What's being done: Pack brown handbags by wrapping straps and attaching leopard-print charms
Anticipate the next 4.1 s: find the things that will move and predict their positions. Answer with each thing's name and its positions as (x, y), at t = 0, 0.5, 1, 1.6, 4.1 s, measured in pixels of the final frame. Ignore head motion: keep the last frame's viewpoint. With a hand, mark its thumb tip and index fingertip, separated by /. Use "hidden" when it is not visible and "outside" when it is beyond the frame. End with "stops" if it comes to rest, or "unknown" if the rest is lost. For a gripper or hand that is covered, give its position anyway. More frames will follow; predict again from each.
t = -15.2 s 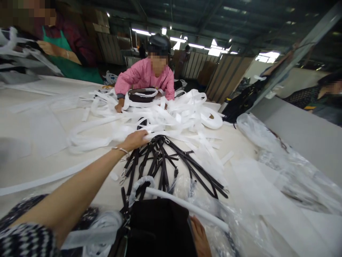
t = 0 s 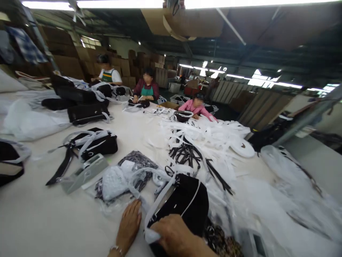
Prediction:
long white foam wrapping strip: (155, 214) outside outside (112, 217) (135, 209)
left hand: (139, 214)/(142, 203) outside outside/(53, 256) (163, 230)/(163, 232) (170, 229)/(164, 236)
right hand: (157, 239)/(155, 231) outside outside/(157, 247) outside (229, 166)/(230, 169)

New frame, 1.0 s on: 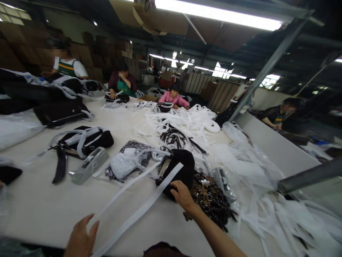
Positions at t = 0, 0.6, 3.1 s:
long white foam wrapping strip: (126, 218) (133, 183) (149, 174)
left hand: (99, 220)/(97, 216) (170, 181)/(170, 183) (175, 176)/(172, 183)
right hand: (174, 190)/(170, 185) (203, 232)/(199, 230) (203, 128)/(204, 129)

